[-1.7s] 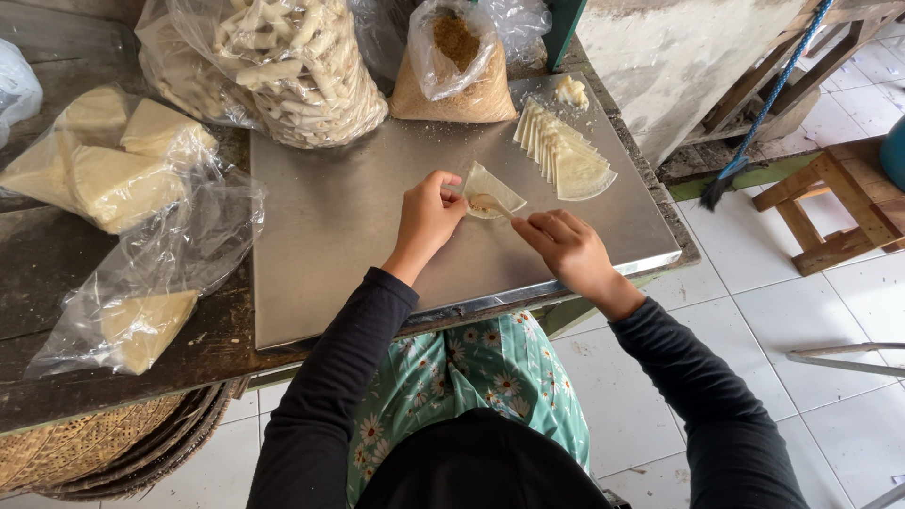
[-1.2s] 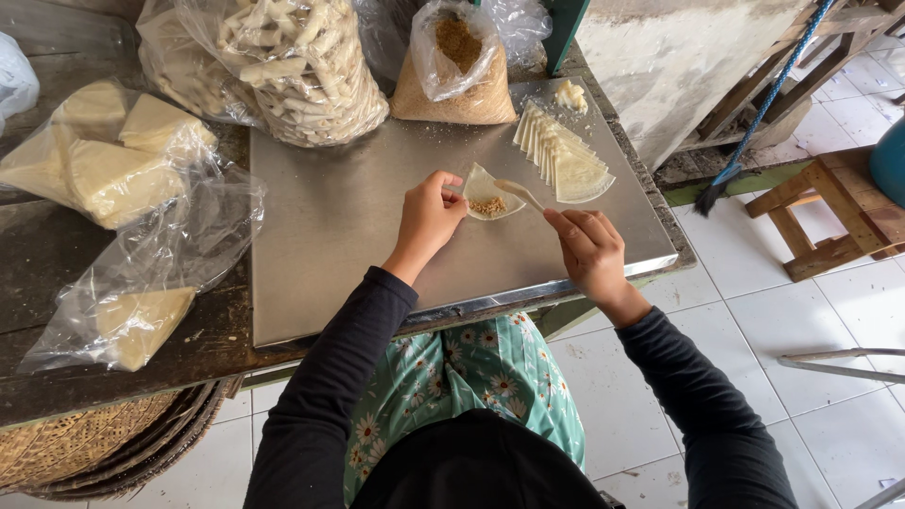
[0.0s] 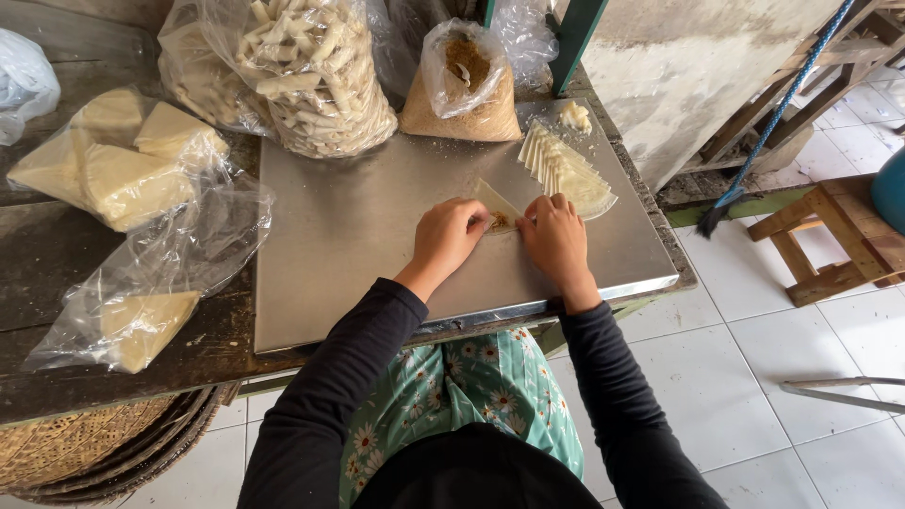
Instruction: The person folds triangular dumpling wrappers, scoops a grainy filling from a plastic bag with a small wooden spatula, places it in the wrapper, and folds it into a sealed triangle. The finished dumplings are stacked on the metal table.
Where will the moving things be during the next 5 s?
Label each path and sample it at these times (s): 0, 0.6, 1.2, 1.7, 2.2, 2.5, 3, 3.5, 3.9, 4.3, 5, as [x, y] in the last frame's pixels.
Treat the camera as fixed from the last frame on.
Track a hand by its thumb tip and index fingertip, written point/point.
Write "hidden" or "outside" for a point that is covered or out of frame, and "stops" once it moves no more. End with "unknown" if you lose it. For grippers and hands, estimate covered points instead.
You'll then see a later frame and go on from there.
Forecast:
triangular dumpling wrapper: [498, 211] [489, 201] [492, 203] [489, 207] [491, 207] [490, 200] [490, 204] [487, 202] [486, 199] [485, 187] [480, 168]
left hand: [486, 222]/[483, 216] [490, 226]/[483, 223] [489, 216]/[482, 217] [484, 214]/[476, 209] [487, 216]/[481, 220] [489, 206]/[477, 206] [489, 208]/[481, 206] [484, 202]/[477, 199] [480, 193]/[475, 195] [472, 200]/[484, 190] [463, 177]/[470, 162]
right hand: [521, 221]/[533, 215] [500, 222]/[499, 211] [497, 225]/[497, 217] [498, 216]/[498, 210] [502, 214]/[499, 216] [495, 204]/[503, 201] [498, 207]/[502, 203] [498, 204]/[501, 197] [496, 194]/[497, 189] [508, 196]/[489, 180] [511, 176]/[482, 164]

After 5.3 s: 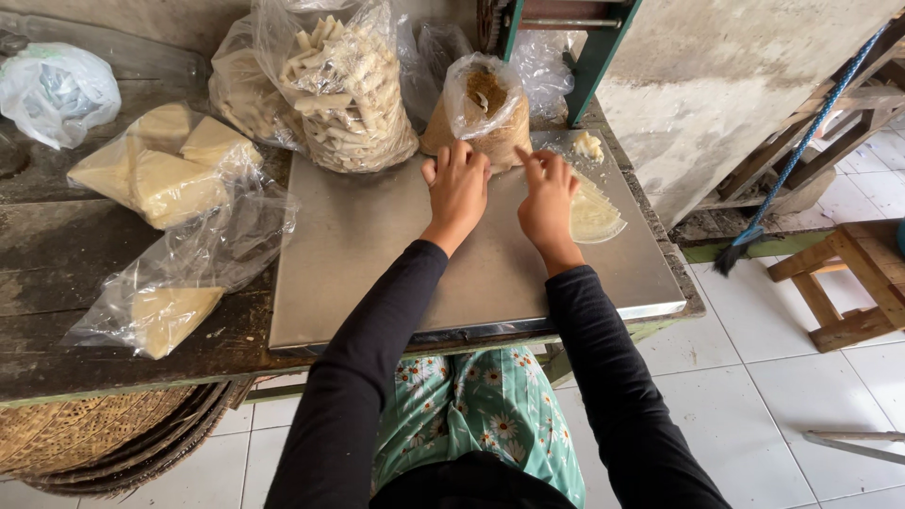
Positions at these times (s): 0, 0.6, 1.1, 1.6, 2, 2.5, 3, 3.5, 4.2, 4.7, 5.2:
small wooden spatula: [481, 100] [481, 100] [481, 100] [481, 100] [481, 100] [481, 100] [481, 100] [464, 82] [483, 77] [497, 73] [521, 196]
triangular dumpling wrapper: [595, 216] [595, 216] [585, 219] [606, 208] [635, 204] [489, 213] [489, 224] [484, 218] [487, 222] stops
left hand: [486, 173]/[486, 173] [371, 30]/outside [564, 237]/[566, 242] [555, 236]/[568, 231] [497, 211]/[505, 203] [444, 199]/[445, 198] [476, 230]/[455, 228] [473, 219]/[463, 217] [475, 228]/[464, 215] [469, 227]/[460, 216] [464, 230]/[462, 216]
right hand: [541, 194]/[519, 150] [563, 173]/[562, 142] [583, 223]/[583, 217] [620, 205]/[620, 205] [647, 188]/[645, 188] [483, 235]/[478, 232] [481, 127]/[492, 103] [469, 81]/[469, 81] [498, 61]/[492, 68] [532, 64]/[525, 67] [560, 187]/[547, 190]

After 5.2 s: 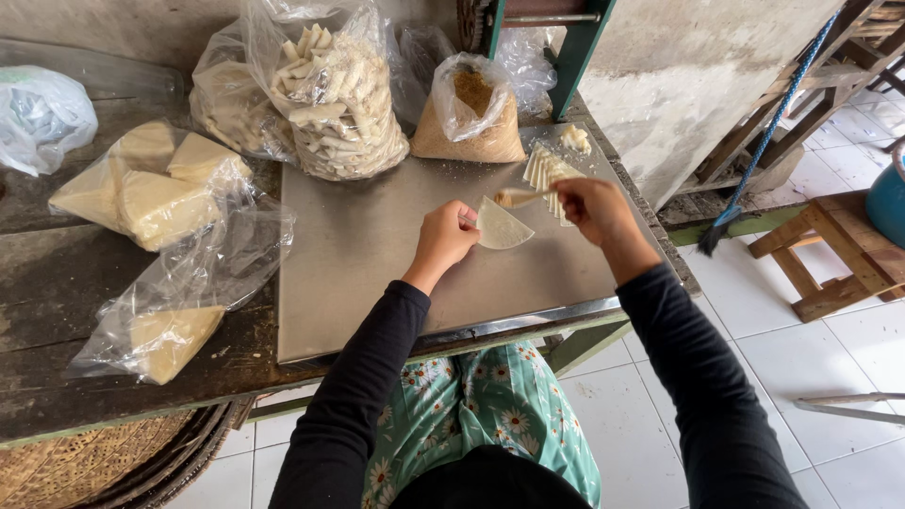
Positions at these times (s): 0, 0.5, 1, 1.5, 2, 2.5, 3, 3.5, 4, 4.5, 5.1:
small wooden spatula: [529, 195] [516, 224] [523, 235] [543, 219] [490, 91] [473, 101] stops
left hand: [476, 232]/[472, 219] [478, 231]/[473, 217] [480, 231]/[474, 218] [481, 220]/[476, 218] [482, 230]/[481, 214] [492, 228]/[487, 227] [495, 235]/[487, 231] [497, 251]/[490, 238] [496, 225]/[487, 223] stops
right hand: [567, 184]/[555, 188] [545, 228]/[539, 222] [562, 265]/[540, 245] [565, 231]/[556, 223] [507, 104]/[508, 86] [527, 233]/[538, 229] [509, 226]/[509, 217] [503, 241]/[497, 235] [501, 224]/[502, 220] [503, 225]/[502, 223] [496, 223]/[507, 218]

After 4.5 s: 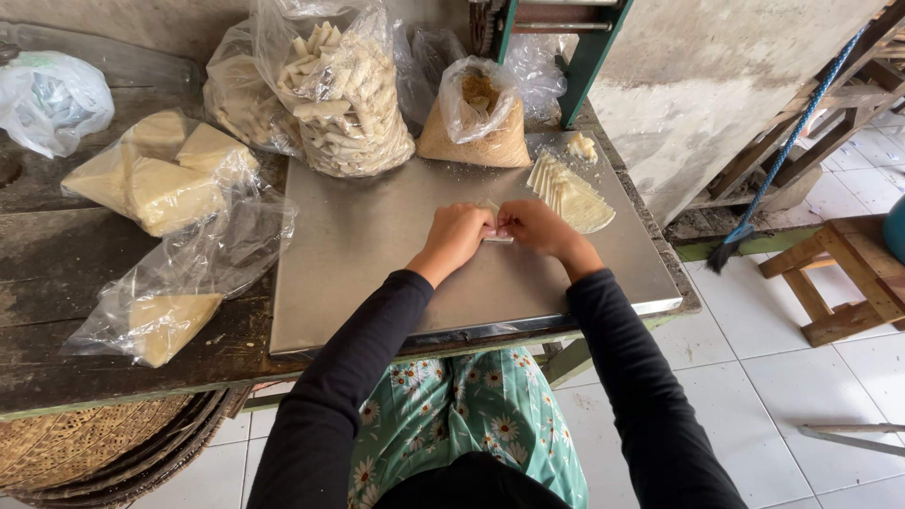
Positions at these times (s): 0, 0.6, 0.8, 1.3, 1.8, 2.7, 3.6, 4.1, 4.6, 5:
triangular dumpling wrapper: [495, 226] [494, 227] [496, 231] [495, 223] [494, 222] [500, 250] hidden hidden hidden hidden
triangular dumpling wrapper: [588, 211] [588, 211] [588, 211] [588, 211] [588, 211] [588, 211] [588, 211] [588, 211] [580, 207] [613, 165]
left hand: [494, 229]/[489, 228] [493, 227]/[484, 225] [493, 240]/[488, 236] [490, 223]/[484, 222] [484, 215]/[484, 219] [481, 236]/[477, 219] outside [554, 201]/[563, 203] [562, 212]/[564, 203] [547, 218]/[554, 206]
right hand: [504, 229]/[503, 226] [498, 226]/[509, 222] [508, 234]/[509, 231] [503, 226]/[510, 222] [501, 217]/[505, 212] [503, 234]/[513, 223] [647, 297]/[636, 302] [611, 243]/[616, 235] [578, 215]/[581, 209] [609, 141]/[610, 142]

